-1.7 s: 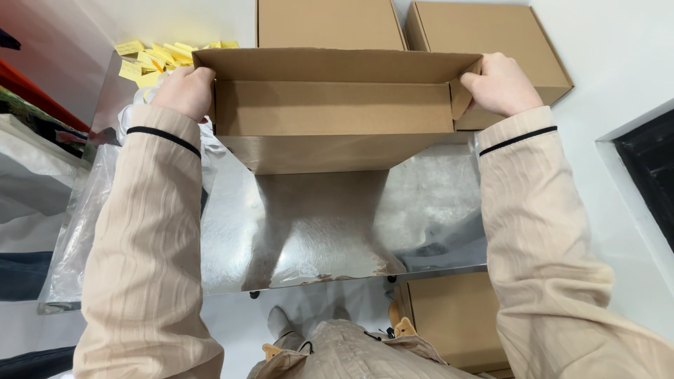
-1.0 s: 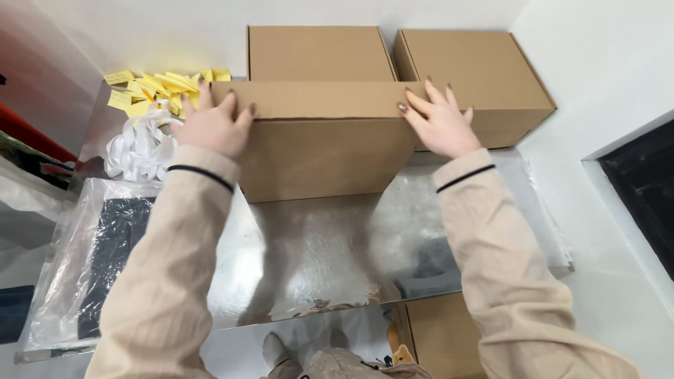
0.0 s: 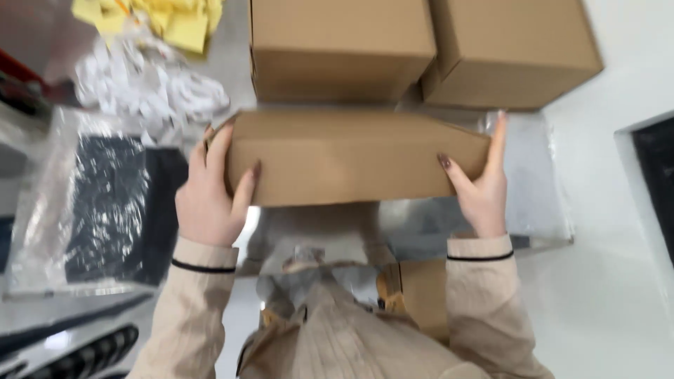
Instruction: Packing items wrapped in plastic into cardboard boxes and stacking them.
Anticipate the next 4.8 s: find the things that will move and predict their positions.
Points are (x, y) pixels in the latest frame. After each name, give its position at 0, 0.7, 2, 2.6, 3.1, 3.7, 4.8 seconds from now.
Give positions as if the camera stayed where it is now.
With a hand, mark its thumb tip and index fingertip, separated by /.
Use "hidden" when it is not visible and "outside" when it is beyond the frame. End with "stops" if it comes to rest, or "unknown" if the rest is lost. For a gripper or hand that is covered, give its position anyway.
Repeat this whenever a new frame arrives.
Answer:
brown cardboard mailer box: (350, 158) (332, 157) (341, 209) (373, 50) (351, 31) outside outside
left hand: (255, 168)/(229, 122) (309, 192)/(288, 162) (266, 263)/(242, 230) (272, 87)/(270, 53) (287, 33)/(282, 13) outside (481, 62)/(447, 71)
right hand: (442, 154)/(504, 110) (332, 188)/(348, 159) (462, 246)/(458, 225) (537, 112)/(549, 83) (458, 42)/(481, 26) outside (568, 94)/(583, 97)

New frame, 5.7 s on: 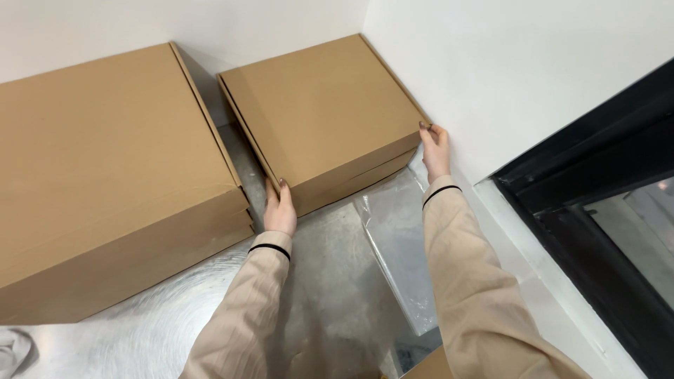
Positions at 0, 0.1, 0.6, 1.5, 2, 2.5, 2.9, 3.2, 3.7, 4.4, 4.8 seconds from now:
brown cardboard mailer box: (321, 116) (322, 116) (319, 121) (345, 167) (359, 307) outside outside outside outside outside outside
left hand: (282, 179)/(267, 181) (282, 179)/(268, 180) (271, 183)/(257, 184) (284, 225)/(263, 216) outside outside outside outside outside unknown
right hand: (420, 124)/(429, 127) (419, 124)/(429, 126) (423, 130)/(431, 131) (436, 171)/(440, 165) (481, 347)/(473, 331) outside outside outside outside outside (224, 373)/(255, 349)

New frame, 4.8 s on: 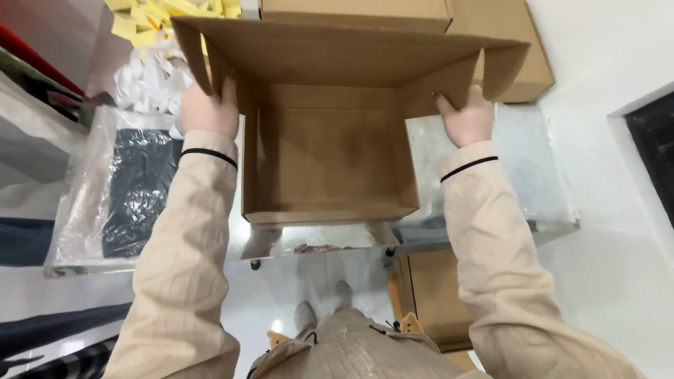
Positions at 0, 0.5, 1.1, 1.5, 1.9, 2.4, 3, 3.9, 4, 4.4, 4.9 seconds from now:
brown cardboard mailer box: (329, 142) (341, 164) (346, 155) (341, 154) (323, 154) stops
black garment in clear plastic bag: (139, 192) (139, 192) (139, 192) (139, 192) (140, 192) (129, 203) (145, 215) (145, 237) (147, 235) (148, 239) (91, 219)
left hand: (229, 78)/(218, 74) outside (284, 61)/(235, 29) (204, 140)/(184, 129) (70, 232)/(23, 248) (91, 238)/(83, 242) (148, 266)/(140, 276) (141, 283)/(142, 292) (145, 281)/(148, 289) (133, 283)/(137, 286) (31, 269)/(26, 270)
right hand: (437, 97)/(455, 96) (475, 17)/(484, 32) (416, 70)/(440, 47) (404, 78)/(444, 61) (251, 133)/(235, 114) (177, 218)/(173, 191) (163, 234)/(173, 200) (111, 179)/(118, 153) (111, 179)/(122, 156) (125, 175)/(136, 171) (157, 112)/(164, 121)

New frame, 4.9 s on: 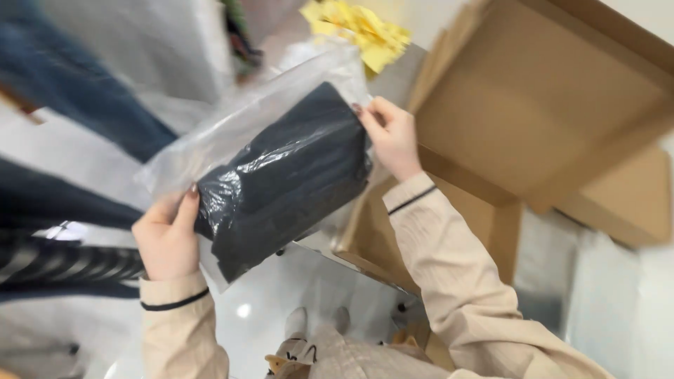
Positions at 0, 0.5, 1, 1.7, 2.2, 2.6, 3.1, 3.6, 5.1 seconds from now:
brown cardboard mailer box: (458, 211) (458, 211) (458, 211) (461, 218) (478, 206) (476, 187) (520, 215) (470, 222) (497, 230)
black garment in clear plastic bag: (282, 177) (443, 230) (449, 222) (489, 221) (489, 221) (489, 221) hidden hidden hidden
left hand: (205, 189)/(201, 187) (406, 181)/(399, 177) (429, 222)/(426, 192) (443, 98)/(423, 77) (444, 74)/(434, 81) (422, 108)/(422, 103) (421, 180)/(430, 146) (367, 270)/(386, 226) (374, 229)/(389, 192)
right hand: (361, 112)/(361, 121) (511, 240)/(508, 249) (461, 233)/(477, 220) (582, 169)/(588, 179) (613, 163)/(602, 180) (579, 186)/(572, 185) (588, 281)/(645, 266) (527, 321)/(539, 293) (585, 326)/(585, 296)

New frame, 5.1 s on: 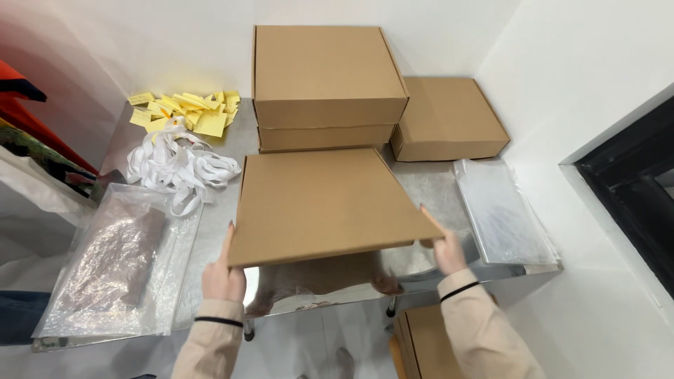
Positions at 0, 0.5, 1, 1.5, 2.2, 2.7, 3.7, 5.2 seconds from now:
brown cardboard mailer box: (321, 205) (325, 173) (320, 164) (320, 163) (313, 159) (317, 183) (315, 210) (316, 285)
left hand: (232, 261)/(232, 225) (221, 159)/(220, 177) (218, 141)/(217, 167) (218, 142)/(217, 165) (196, 106)/(199, 131) (248, 185)/(205, 145) (296, 211)/(282, 190) (230, 337)/(216, 313)
right hand: (430, 236)/(420, 214) (423, 146)/(432, 152) (417, 132)/(423, 148) (420, 132)/(425, 146) (427, 92)/(402, 121) (388, 183)/(406, 144) (315, 209)/(327, 188) (394, 326)/(399, 308)

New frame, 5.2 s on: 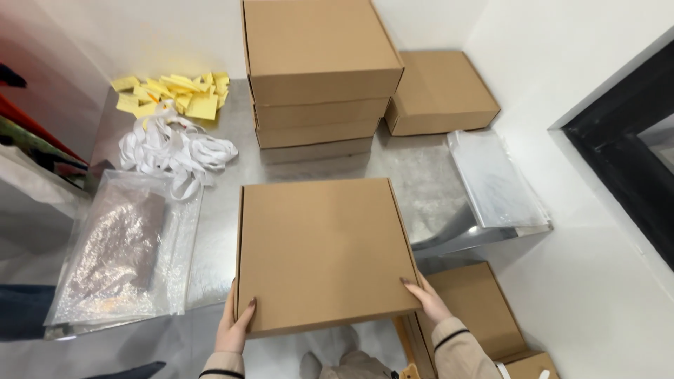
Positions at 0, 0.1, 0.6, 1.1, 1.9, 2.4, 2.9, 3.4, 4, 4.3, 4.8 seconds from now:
brown cardboard mailer box: (324, 255) (325, 262) (353, 232) (348, 72) (316, 34) (308, 25) (299, 36) stops
brown cardboard mailer box: (440, 92) (440, 92) (440, 92) (440, 92) (440, 92) (440, 92) (440, 92) (432, 84) (433, 84) (447, 95) (478, 141)
left hand: (253, 300)/(236, 281) (246, 309)/(230, 286) (248, 290)/(253, 266) (268, 72)/(265, 57) (325, 34)/(314, 8) (322, 34)/(313, 4) (415, 121)/(413, 109) (415, 106)/(395, 101) (421, 82)/(399, 91) (427, 82)/(403, 91) (434, 139)/(410, 140)
right hand: (405, 282)/(407, 267) (409, 292)/(408, 279) (464, 278)/(467, 250) (452, 90)/(453, 80) (376, 19)/outside (376, 21)/outside (455, 117)/(457, 122) (489, 91)/(503, 101) (498, 84)/(503, 96) (512, 97)/(520, 108) (557, 152)/(572, 161)

